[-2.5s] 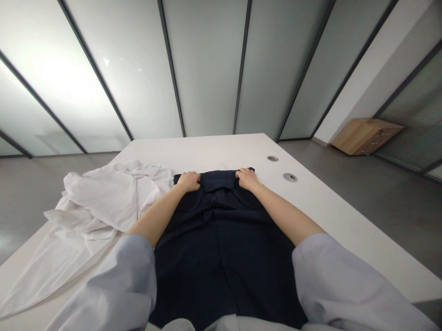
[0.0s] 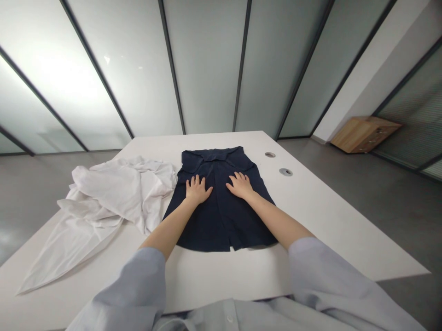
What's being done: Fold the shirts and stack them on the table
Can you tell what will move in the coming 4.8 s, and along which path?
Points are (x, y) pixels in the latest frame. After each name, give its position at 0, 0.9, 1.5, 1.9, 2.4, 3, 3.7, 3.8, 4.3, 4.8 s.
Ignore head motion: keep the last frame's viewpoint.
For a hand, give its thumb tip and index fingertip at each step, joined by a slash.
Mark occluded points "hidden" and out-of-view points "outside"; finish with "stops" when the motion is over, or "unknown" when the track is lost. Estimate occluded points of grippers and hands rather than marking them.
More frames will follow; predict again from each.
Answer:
navy blue skirt: (219, 190) (218, 191) (218, 187) (218, 187) (218, 183) (218, 180) (219, 178) (218, 177) (217, 175) (217, 174)
left hand: (212, 187)/(204, 178) (208, 192)/(203, 189) (208, 193)/(203, 184) (205, 193)/(205, 190) (212, 194)/(205, 186) (211, 193)/(209, 191) (219, 206)/(215, 192) (217, 202)/(213, 194) (215, 197)/(213, 194) (207, 196)/(215, 188)
right hand: (226, 184)/(230, 177) (230, 191)/(233, 187) (230, 190)/(232, 182) (233, 190)/(232, 190) (229, 192)/(228, 185) (225, 193)/(227, 192) (222, 202)/(224, 188) (223, 199)/(226, 191) (221, 201)/(223, 192) (228, 196)/(222, 187)

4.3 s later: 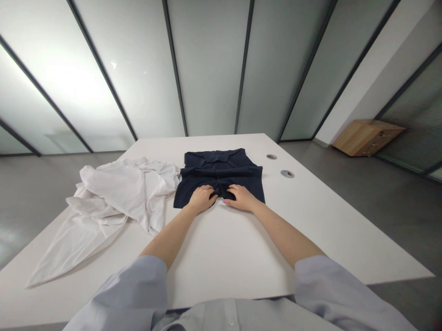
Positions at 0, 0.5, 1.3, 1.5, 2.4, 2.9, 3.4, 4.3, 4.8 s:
navy blue skirt: (220, 176) (220, 175) (220, 171) (220, 168) (222, 182) (223, 181) (224, 188) (226, 195) (222, 183)
left hand: (217, 197)/(215, 194) (209, 197)/(217, 189) (195, 188)/(198, 183) (194, 183)/(196, 179) (196, 199)/(203, 193) (196, 177)/(198, 176) (196, 185)/(197, 181) (196, 176)/(198, 175) (194, 155)/(190, 149)
right hand: (223, 202)/(225, 193) (230, 197)/(225, 188) (246, 185)/(241, 180) (250, 181)/(244, 175) (257, 181)/(249, 183) (249, 174)/(246, 174) (253, 185)/(249, 182) (263, 175)/(255, 173) (248, 152)/(252, 145)

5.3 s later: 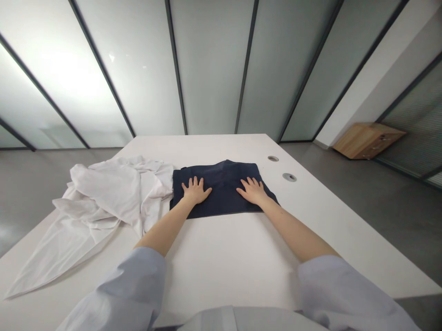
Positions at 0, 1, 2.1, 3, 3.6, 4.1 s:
left hand: (211, 187)/(203, 179) (203, 187)/(198, 181) (203, 188)/(202, 179) (209, 192)/(208, 183) (219, 193)/(211, 193) (217, 190)/(214, 181)
right hand: (238, 187)/(241, 179) (258, 180)/(259, 177) (253, 187)/(253, 177) (238, 194)/(236, 187) (234, 180)/(236, 179) (232, 187)/(235, 179)

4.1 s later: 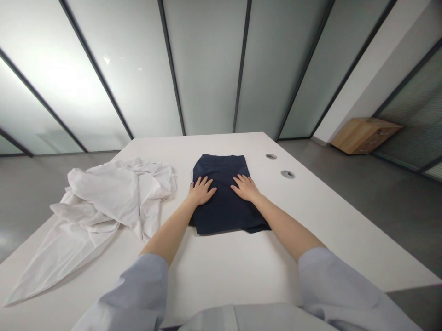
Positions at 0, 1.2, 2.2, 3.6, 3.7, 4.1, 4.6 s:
navy blue skirt: (224, 194) (225, 198) (225, 195) (222, 153) (221, 171) (219, 174) (220, 177)
left hand: (216, 189)/(213, 180) (200, 176)/(202, 170) (203, 187)/(204, 181) (198, 168)/(200, 160) (199, 182)/(201, 175) (196, 189)/(197, 178) (195, 189)/(200, 180)
right hand: (231, 185)/(233, 178) (249, 176)/(249, 174) (248, 184)/(243, 179) (251, 164)/(244, 159) (249, 178)/(241, 175) (246, 188)/(240, 181) (246, 188)/(239, 183)

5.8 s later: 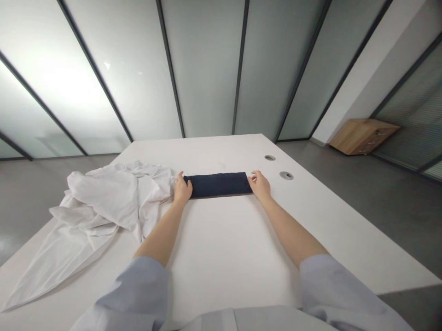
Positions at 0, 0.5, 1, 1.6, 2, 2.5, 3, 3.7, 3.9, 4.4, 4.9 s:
navy blue skirt: (218, 185) (217, 186) (216, 188) (260, 169) (287, 168) stops
white shirt: (115, 197) (115, 197) (115, 197) (115, 197) (115, 197) (115, 197) (115, 197) (115, 197) (115, 197) (121, 202) (151, 176)
left hand: (188, 180)/(185, 172) (201, 184)/(198, 178) (181, 176)/(182, 176) (184, 177)/(186, 179) (185, 178)/(186, 179) (198, 189)/(198, 186) (198, 190)/(197, 186) (198, 188)/(197, 185) (186, 177)/(187, 176) (130, 185)/(125, 183) (183, 143)/(185, 142)
right hand: (249, 178)/(249, 174) (230, 190)/(229, 182) (224, 200)/(220, 186) (259, 178)/(262, 171) (283, 175)/(287, 172) (253, 178)/(252, 175) (236, 191)/(234, 187) stops

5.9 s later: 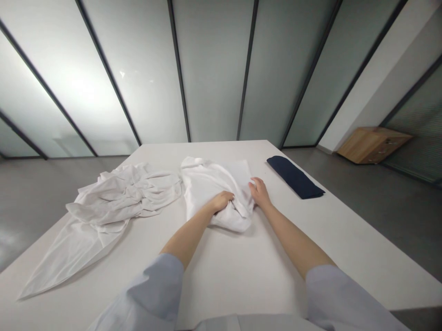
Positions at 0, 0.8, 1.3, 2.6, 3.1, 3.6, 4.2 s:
white shirt: (218, 191) (225, 188) (225, 188) (231, 189) (230, 184) (226, 183) (228, 177)
left hand: (231, 197)/(237, 200) (217, 188)/(223, 192) (221, 186)/(224, 191) unknown
right hand: (249, 185)/(247, 179) (239, 195)/(238, 184) (228, 208)/(225, 203) (235, 187)/(230, 189) (241, 170)/(247, 166) (235, 206)/(233, 193) (237, 195)/(236, 192)

